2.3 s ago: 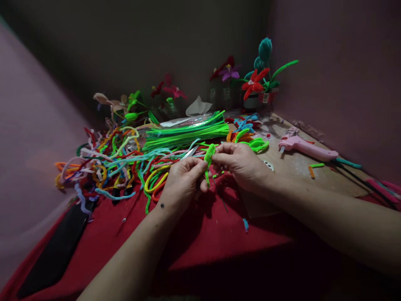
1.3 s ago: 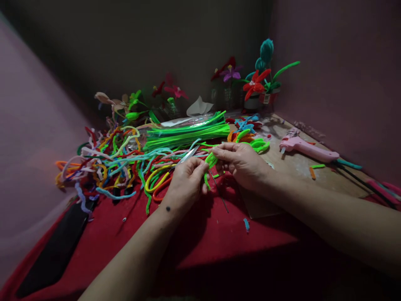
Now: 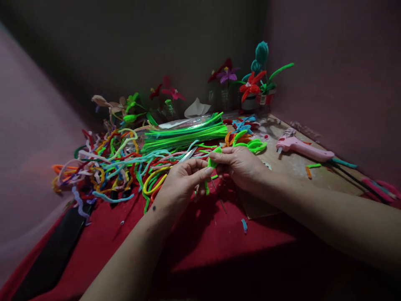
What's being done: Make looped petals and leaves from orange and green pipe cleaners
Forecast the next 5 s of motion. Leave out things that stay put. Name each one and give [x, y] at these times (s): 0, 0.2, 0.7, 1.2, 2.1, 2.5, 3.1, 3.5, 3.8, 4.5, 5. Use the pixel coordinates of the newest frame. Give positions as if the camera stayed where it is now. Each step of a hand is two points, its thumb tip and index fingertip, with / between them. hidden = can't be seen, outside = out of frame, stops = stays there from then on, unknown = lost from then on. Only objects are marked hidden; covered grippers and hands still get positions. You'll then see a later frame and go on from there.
green pipe cleaner leaf: [212, 163] [210, 165] [205, 155] [210, 165] [210, 157] [211, 158] [207, 159] [209, 157] [207, 159] [207, 165] [204, 165]
left hand: [215, 170]/[211, 172] [215, 169]/[207, 170] [207, 161]/[205, 167] [214, 170]/[207, 175] [208, 165]/[209, 173] [210, 164]/[206, 167] [207, 166]/[204, 170] [210, 173]/[214, 171] [206, 166]/[203, 170] [211, 174]/[208, 180] [206, 171]/[203, 170]
right hand: [208, 156]/[214, 161] [209, 153]/[213, 163] [207, 157]/[205, 160] [211, 149]/[217, 159] [205, 159]/[211, 167] [204, 160]/[209, 162] [203, 164]/[216, 169] [207, 164]/[216, 167] [204, 164]/[213, 167] [205, 172]/[212, 173] [206, 175]/[210, 180]

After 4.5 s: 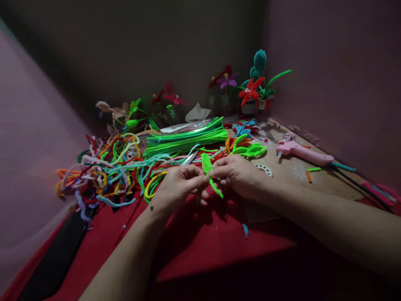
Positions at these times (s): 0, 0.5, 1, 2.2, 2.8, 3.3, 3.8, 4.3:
green pipe cleaner leaf: [208, 170] [205, 169] [205, 169] [203, 180] [204, 178] [204, 174] [202, 178] [204, 173]
left hand: [212, 178]/[209, 184] [207, 175]/[204, 174] [206, 171]/[201, 177] [198, 168]/[196, 175] [204, 167]/[203, 176] [209, 172]/[206, 182] [204, 170]/[203, 176] [205, 170]/[205, 172]
right hand: [206, 176]/[213, 177] [207, 179]/[211, 184] [208, 180]/[214, 185] [205, 190]/[212, 194] [204, 186]/[214, 190] [206, 184]/[215, 189] [204, 187]/[211, 193] [205, 183]/[214, 189]

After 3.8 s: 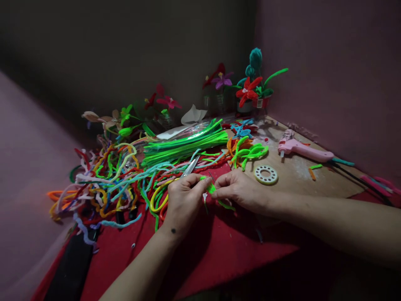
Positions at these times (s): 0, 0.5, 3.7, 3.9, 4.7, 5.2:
green pipe cleaner leaf: [211, 188] [212, 183] [208, 184] [210, 187] [216, 169] [218, 166]
left hand: [212, 180]/[211, 185] [214, 181]/[214, 181] [204, 180]/[199, 190] [212, 183]/[206, 191] [220, 189]/[219, 202] [222, 194]/[221, 202]
right hand: [214, 197]/[223, 203] [215, 194]/[225, 199] [220, 197]/[221, 195] [207, 195]/[220, 199] [212, 178]/[217, 183] [213, 172]/[223, 177]

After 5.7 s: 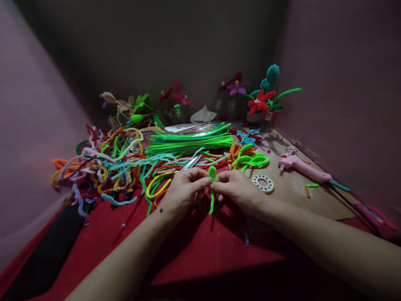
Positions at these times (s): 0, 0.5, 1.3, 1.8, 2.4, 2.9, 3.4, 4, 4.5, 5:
green pipe cleaner leaf: [212, 181] [213, 185] [215, 170] [216, 171] [231, 152] [239, 152] [240, 152] [240, 152] [240, 152] hidden
long green pipe cleaner: hidden hidden hidden hidden hidden hidden hidden hidden [220, 85] [212, 144]
left hand: [213, 178]/[210, 180] [212, 182]/[211, 188] [216, 177]/[212, 188] [217, 185]/[210, 197] [241, 162]/[233, 165] [245, 161]/[240, 159] [179, 154]/[179, 156] [212, 153]/[214, 157] [212, 82]/[217, 74] [170, 139]/[173, 141]
right hand: [209, 187]/[214, 193] [214, 192]/[217, 194] [214, 176]/[218, 179] [219, 164]/[212, 163] [196, 242]/[203, 238] [199, 240]/[204, 236] [197, 241]/[203, 237] [196, 239]/[202, 236] [197, 230]/[197, 234] [242, 133]/[232, 139]

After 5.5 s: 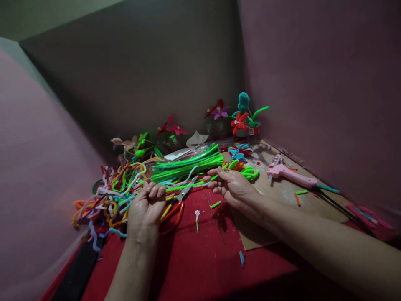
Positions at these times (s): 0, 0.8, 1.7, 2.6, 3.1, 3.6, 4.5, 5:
long green pipe cleaner: [191, 186] [195, 188] [178, 191] [207, 186] [198, 183] [197, 174] [194, 179] [195, 182]
left hand: [150, 184]/[146, 185] [151, 183]/[151, 187] [128, 189]/[119, 193] [192, 202]/[190, 210] [166, 206]/[166, 214] [159, 195]/[161, 194] [199, 179]/[199, 179] [202, 181]/[202, 182]
right hand: [217, 168]/[210, 172] [227, 156]/[230, 174] [216, 166]/[225, 188] [237, 147]/[236, 166] [237, 148]/[240, 163] [243, 141]/[243, 159] [214, 175]/[211, 169] [212, 178]/[211, 170]

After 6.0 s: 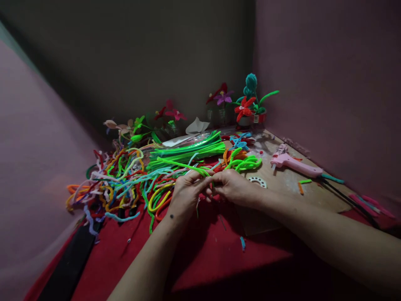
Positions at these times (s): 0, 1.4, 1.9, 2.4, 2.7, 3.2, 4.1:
long green pipe cleaner: [195, 169] [191, 165] [189, 166] [189, 166] [187, 168] [187, 170] [198, 167]
left hand: [214, 177]/[214, 175] [206, 172]/[200, 186] [204, 170]/[197, 182] [202, 169]/[195, 182] [201, 170]/[197, 184] [202, 171]/[197, 184] [209, 172]/[203, 184]
right hand: [211, 191]/[209, 197] [207, 189]/[210, 186] [208, 185]/[205, 186] [205, 188]/[206, 189] [205, 188]/[209, 199] [208, 189]/[213, 200] [206, 185]/[213, 189]

